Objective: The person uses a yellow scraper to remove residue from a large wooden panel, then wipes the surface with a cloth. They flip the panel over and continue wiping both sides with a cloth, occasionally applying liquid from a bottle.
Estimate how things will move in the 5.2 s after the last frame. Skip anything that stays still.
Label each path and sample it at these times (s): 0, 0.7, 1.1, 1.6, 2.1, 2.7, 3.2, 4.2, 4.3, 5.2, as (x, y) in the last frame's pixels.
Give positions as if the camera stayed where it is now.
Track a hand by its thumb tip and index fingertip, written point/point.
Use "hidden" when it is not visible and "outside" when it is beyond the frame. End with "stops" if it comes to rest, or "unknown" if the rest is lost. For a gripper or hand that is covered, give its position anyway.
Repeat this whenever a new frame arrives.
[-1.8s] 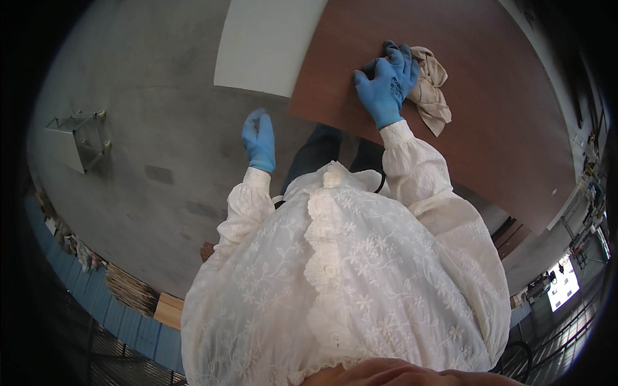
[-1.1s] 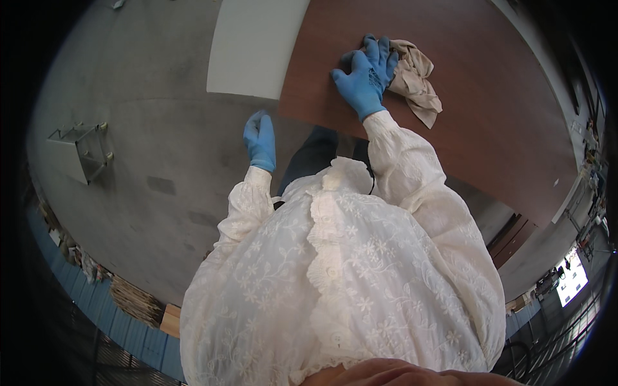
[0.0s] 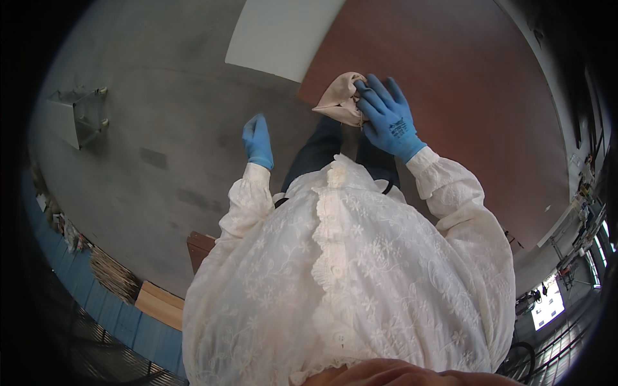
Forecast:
beige cloth: (346, 98) (300, 93) (368, 119) (382, 67) (383, 62) (376, 56) (476, 117) (427, 116) (433, 118) (450, 87)
left hand: (260, 117)/(260, 115) (260, 120)/(261, 120) (265, 116)/(265, 116) (284, 99)/(283, 96) (289, 88)/(289, 91) (264, 124)/(263, 131) (261, 120)/(253, 121) (298, 106)/(292, 109) (305, 108)/(297, 112) (324, 122)/(316, 126)
right hand: (366, 116)/(358, 98) (325, 110)/(315, 94) (385, 140)/(383, 124) (382, 89)/(393, 72) (382, 82)/(390, 68) (359, 74)/(362, 55) (457, 110)/(460, 108) (415, 120)/(423, 102) (416, 122)/(424, 106) (455, 81)/(461, 71)

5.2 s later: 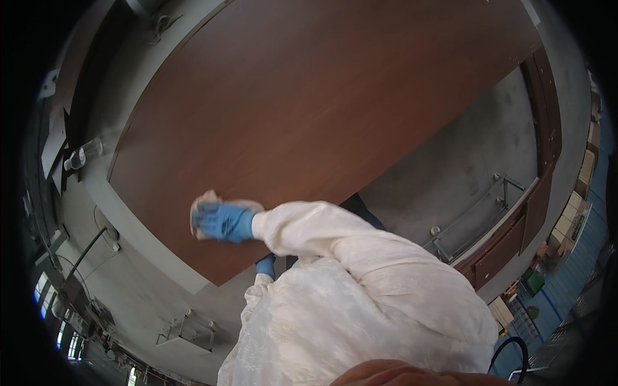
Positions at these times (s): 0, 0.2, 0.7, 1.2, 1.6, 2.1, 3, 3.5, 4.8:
beige cloth: (211, 211) (315, 48) (268, 131) (460, 73) (384, 32) (241, 74) (131, 181) (232, 5) outside
clear plastic bottle with white cap: (85, 154) (85, 154) (85, 154) (85, 154) (85, 154) (85, 154) (85, 154) (85, 154) (81, 124)
left hand: (268, 244)/(270, 248) (272, 247)/(274, 251) (271, 241)/(273, 246) (270, 235)/(273, 241) (272, 245)/(275, 250) (251, 273)/(257, 277) (253, 265)/(256, 264) (237, 288)/(243, 293) (84, 118)/(71, 120)
right hand: (210, 197)/(197, 198) (302, 64)/(301, 50) (271, 146)/(262, 133) (445, 72)/(457, 60) (358, 41)/(366, 25) (241, 96)/(231, 80) (136, 205)/(124, 199) (217, 21)/(223, 14) outside

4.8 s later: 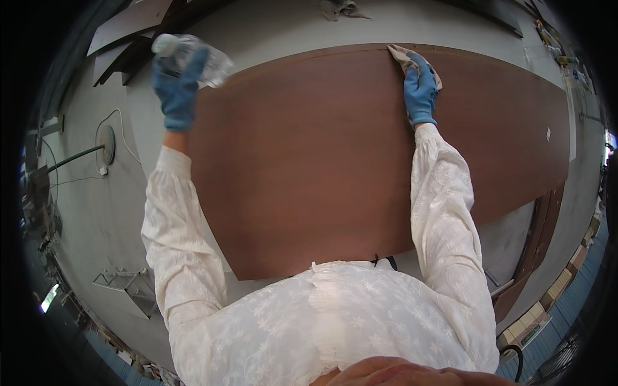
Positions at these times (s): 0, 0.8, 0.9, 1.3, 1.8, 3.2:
beige cloth: (413, 65) (421, 137) (427, 144) (423, 159) (411, 163) (381, 49)
clear plastic bottle with white cap: (196, 60) (387, 188) (390, 192) (392, 211) (384, 216) (192, 66)
left hand: (200, 54)/(181, 41) (417, 170)/(400, 163) (419, 172)/(402, 171) (417, 181)/(410, 192) (408, 182)/(405, 194) (185, 39)/(170, 38)
right hand: (413, 65)/(413, 55) (444, 131)/(419, 121) (448, 140)/(423, 128) (445, 153)/(422, 145) (432, 157)/(409, 152) (358, 38)/(368, 34)

